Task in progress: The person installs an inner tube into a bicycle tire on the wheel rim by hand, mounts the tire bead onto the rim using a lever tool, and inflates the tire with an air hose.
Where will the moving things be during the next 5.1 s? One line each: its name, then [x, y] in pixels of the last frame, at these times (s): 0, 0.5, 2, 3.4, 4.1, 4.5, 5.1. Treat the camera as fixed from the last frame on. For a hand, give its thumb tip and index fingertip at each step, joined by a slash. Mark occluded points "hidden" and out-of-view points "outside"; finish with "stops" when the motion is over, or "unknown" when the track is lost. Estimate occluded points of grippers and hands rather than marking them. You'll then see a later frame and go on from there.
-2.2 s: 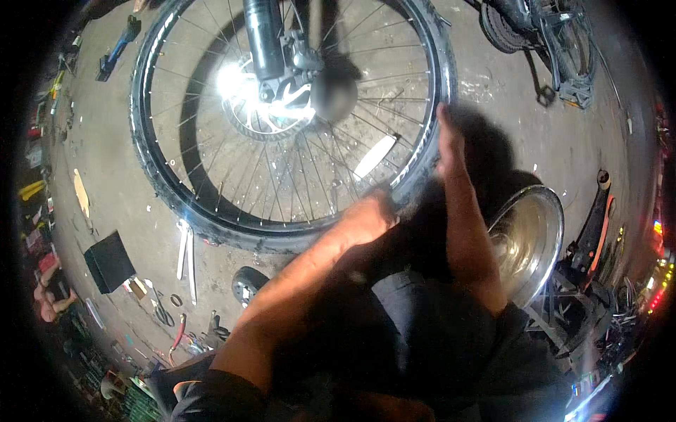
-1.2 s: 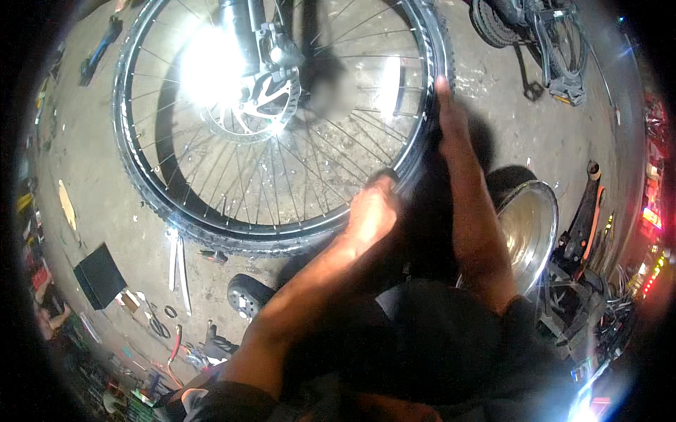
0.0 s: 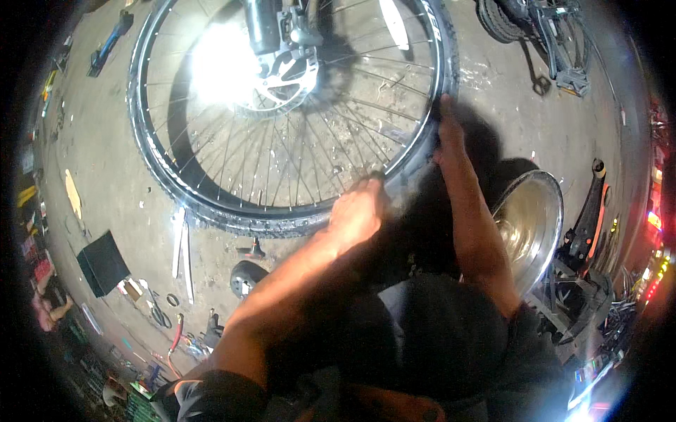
bicycle front wheel with knobby tire: [289, 78] [288, 76] [292, 71] [278, 69] [276, 60] [280, 56] [284, 55]
left hand: [375, 206]/[380, 179] [387, 184]/[384, 180] [234, 151]/[214, 151] [188, 174]/[195, 180] [185, 178]/[191, 192] [244, 199]/[252, 209] [249, 199]/[256, 208]
right hand: [447, 96]/[436, 114] [435, 112]/[432, 117] [453, 80]/[435, 87] [432, 45]/[425, 60] [410, 97]/[402, 101] [434, 31]/[418, 39] [432, 77]/[415, 78]

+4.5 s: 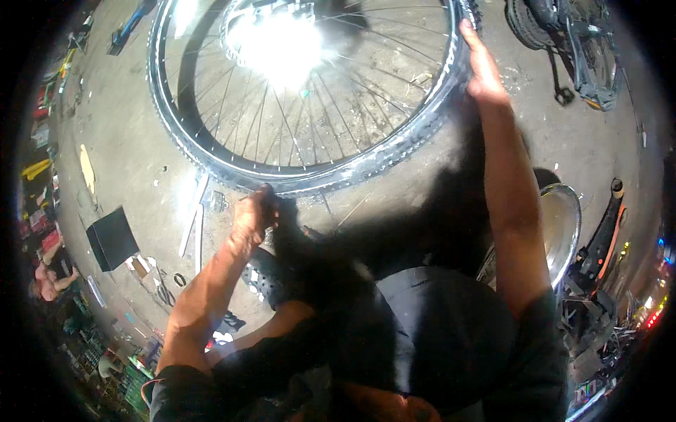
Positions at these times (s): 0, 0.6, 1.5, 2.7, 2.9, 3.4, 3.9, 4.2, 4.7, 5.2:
left hand: [261, 185]/[269, 195] [266, 185]/[273, 194] [266, 186]/[267, 195] [392, 151]/[382, 148] [392, 153]/[380, 147] [377, 167]/[375, 147] [376, 168]/[375, 154] [392, 153]/[382, 137] [410, 147]/[390, 148] [402, 147]/[394, 143]
right hand: [464, 28]/[447, 35] [460, 75]/[443, 75] [442, 99]/[427, 98] [445, 97]/[428, 97] [443, 97]/[426, 98] [414, 122]/[408, 118] [414, 123]/[411, 119] [419, 124]/[414, 119] [430, 121]/[419, 118] [429, 109]/[420, 105]

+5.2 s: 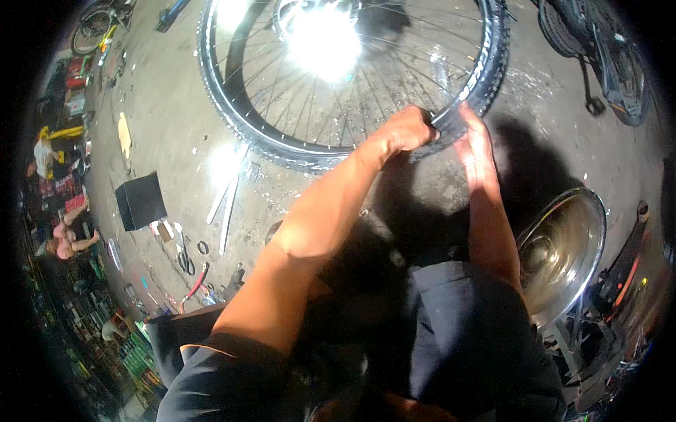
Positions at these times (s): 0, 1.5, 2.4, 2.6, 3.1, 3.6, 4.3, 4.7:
flat metal tire lever: [225, 188] [225, 188] [225, 188] [214, 189] [185, 194] [154, 200] [195, 209] [195, 209]
flat metal tire lever: [228, 214] [228, 214] [228, 214] [228, 214] [228, 214] [228, 214] [210, 220] [216, 205]
left hand: [437, 134]/[430, 131] [422, 133]/[420, 131] [398, 156]/[399, 132] [279, 167]/[282, 156] [227, 199]/[219, 185] [190, 191]/[188, 190] [231, 214]/[222, 205] [231, 210]/[228, 204]
right hand: [465, 101]/[457, 98] [443, 119]/[437, 115] [445, 122]/[440, 119] [449, 121]/[446, 121] [469, 115]/[459, 115] [470, 115]/[459, 118] [473, 109]/[460, 111] [464, 119]/[455, 115]

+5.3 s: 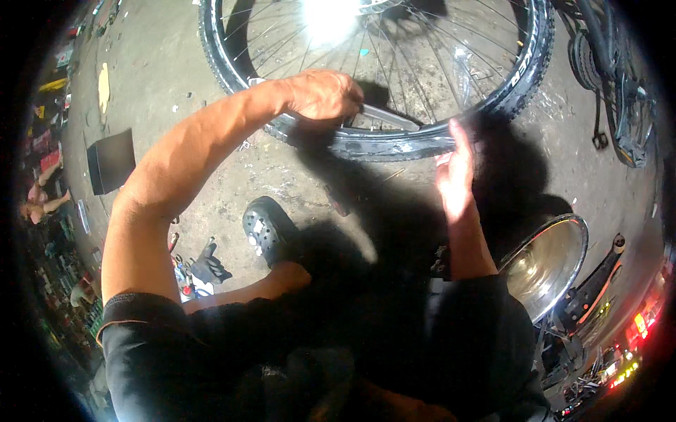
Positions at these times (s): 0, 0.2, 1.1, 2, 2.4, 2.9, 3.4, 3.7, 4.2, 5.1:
bicycle front wheel with knobby tire: [375, 15] [377, 16] [383, 15] [376, 2] [391, 13] [391, 10] [378, 0] [389, 3] outside outside
flat metal tire lever: [340, 102] [340, 99] [355, 162] [355, 173] [273, 169] [250, 179] [184, 188] [186, 161] [191, 172] [191, 172]
left hand: [356, 110]/[355, 106] [352, 109]/[352, 104] [375, 171]/[370, 171] [352, 177]/[363, 162] [275, 171]/[278, 160] [252, 185]/[259, 171] [196, 192]/[192, 184] [201, 174]/[189, 160] [287, 151]/[286, 120] [294, 140]/[292, 117]
right hand: [454, 123]/[453, 123] [452, 123]/[448, 124] [446, 128]/[449, 121] [494, 103]/[481, 102] [467, 129]/[459, 121] [473, 121]/[467, 116] [442, 123]/[443, 125] [547, 85]/[535, 86] [530, 105]/[515, 105] [540, 105]/[517, 91]

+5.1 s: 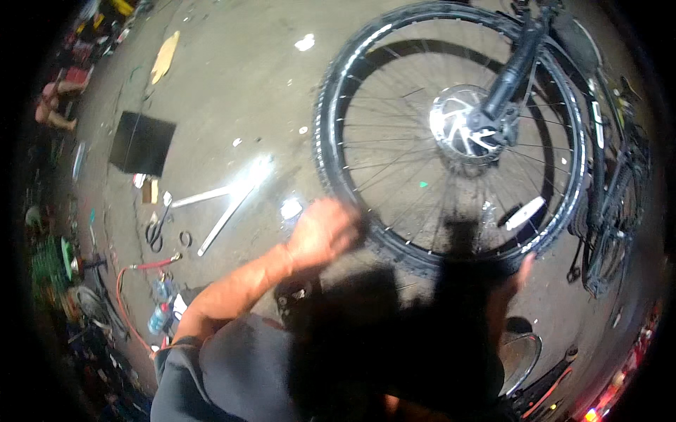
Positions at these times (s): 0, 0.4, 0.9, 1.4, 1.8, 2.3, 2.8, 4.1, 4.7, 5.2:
bicycle front wheel with knobby tire: [454, 137] [461, 141] [464, 139] [456, 135] [461, 141] [464, 138] [468, 146] stops
red air hose with brass nozzle: [156, 264] [156, 264] [155, 270] [158, 267] [351, 289] [394, 291] [434, 216] [430, 213] [421, 224] [416, 224]
left hand: [348, 239]/[356, 220] [329, 253]/[328, 239] [198, 264]/[187, 252] [192, 255]/[190, 249] [366, 308]/[369, 297] [403, 309]/[411, 302] [451, 210]/[451, 204] [446, 212]/[443, 207] [439, 218]/[440, 211] [437, 215]/[441, 211]
right hand: [531, 255]/[517, 240] [561, 234]/[549, 230] [530, 250]/[520, 246] [526, 234]/[509, 237] [490, 268]/[480, 237] [510, 229]/[493, 227] [441, 249]/[434, 239] [450, 241]/[446, 234] stops

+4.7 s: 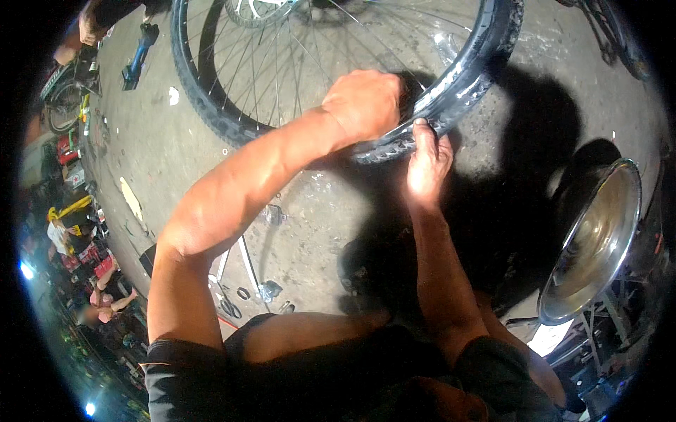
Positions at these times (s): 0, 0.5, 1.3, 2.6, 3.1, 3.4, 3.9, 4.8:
bicycle front wheel with knobby tire: [333, 21] [331, 18] [331, 23] [334, 29] [331, 28] [330, 29] [331, 27] outside
red air hose with brass nozzle: [343, 142] [341, 146] [329, 128] [329, 127] hidden hidden hidden [320, 131]
left hand: [387, 106]/[386, 97] [383, 105]/[389, 95] [385, 97]/[388, 93] [392, 96]/[383, 95] [388, 105]/[387, 103] [388, 104]/[389, 92] [388, 108]/[385, 103] [395, 120]/[390, 118]
right hand: [421, 120]/[416, 114] [421, 121]/[416, 116] [426, 114]/[427, 109] [425, 115]/[428, 107] [425, 113]/[426, 107] [427, 114]/[422, 111] [429, 115]/[425, 108] [427, 110]/[431, 100]

